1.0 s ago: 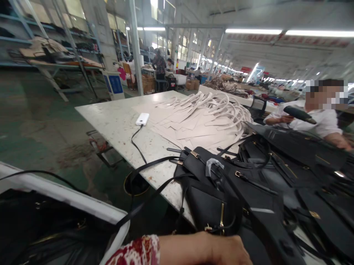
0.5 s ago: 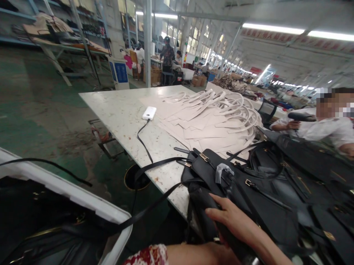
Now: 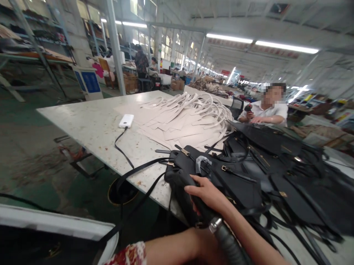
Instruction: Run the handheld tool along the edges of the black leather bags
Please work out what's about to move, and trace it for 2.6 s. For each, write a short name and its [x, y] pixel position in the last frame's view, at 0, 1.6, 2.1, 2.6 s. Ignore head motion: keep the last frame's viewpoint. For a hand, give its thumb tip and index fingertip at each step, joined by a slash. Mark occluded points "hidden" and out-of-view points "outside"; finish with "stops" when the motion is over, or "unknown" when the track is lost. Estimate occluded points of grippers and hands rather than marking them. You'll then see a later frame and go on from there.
black handheld nozzle tool with hose: [194, 197] [265, 236] [253, 243] outside
black leather bag with gold clasp: [185, 202] [223, 259] [215, 261] [224, 247]
left hand: [233, 262]/[233, 252] outside outside outside
right hand: [187, 189]/[183, 182] [252, 222]/[250, 223] [243, 234]/[235, 213] outside

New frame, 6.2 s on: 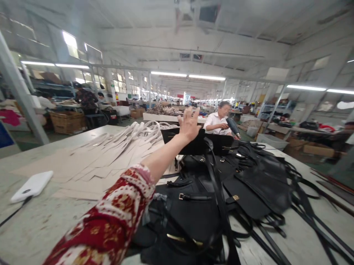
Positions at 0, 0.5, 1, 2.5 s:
black leather bag with gold clasp: [196, 142] [191, 172] stops
black leather bag with wrapped handle: [180, 217] [160, 239] outside outside
left hand: [200, 130]/[201, 117] outside/[185, 233] outside outside/[193, 246]

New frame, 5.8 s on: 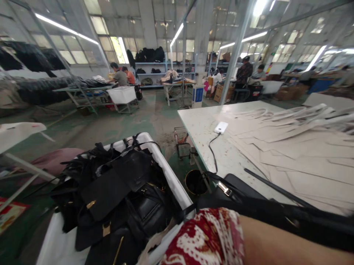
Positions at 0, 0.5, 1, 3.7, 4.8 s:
black handheld nozzle tool with hose: hidden hidden outside outside [314, 241]
black leather bag with gold zipper: hidden [272, 227] [280, 244] [310, 242] [297, 217]

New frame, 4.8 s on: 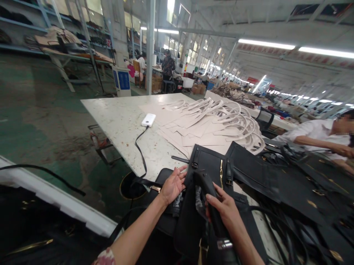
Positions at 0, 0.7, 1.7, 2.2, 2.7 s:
black handheld nozzle tool with hose: [213, 205] [202, 214] [212, 207] [226, 220] [207, 231]
left hand: [177, 168]/[187, 167] [174, 167]/[186, 167] [183, 172]/[190, 171] [194, 190]/[197, 188] [192, 197]/[195, 194]
right hand: [209, 197]/[210, 184] [199, 216]/[201, 195] [209, 201]/[209, 186] [230, 233]/[224, 207] [219, 264]/[209, 221]

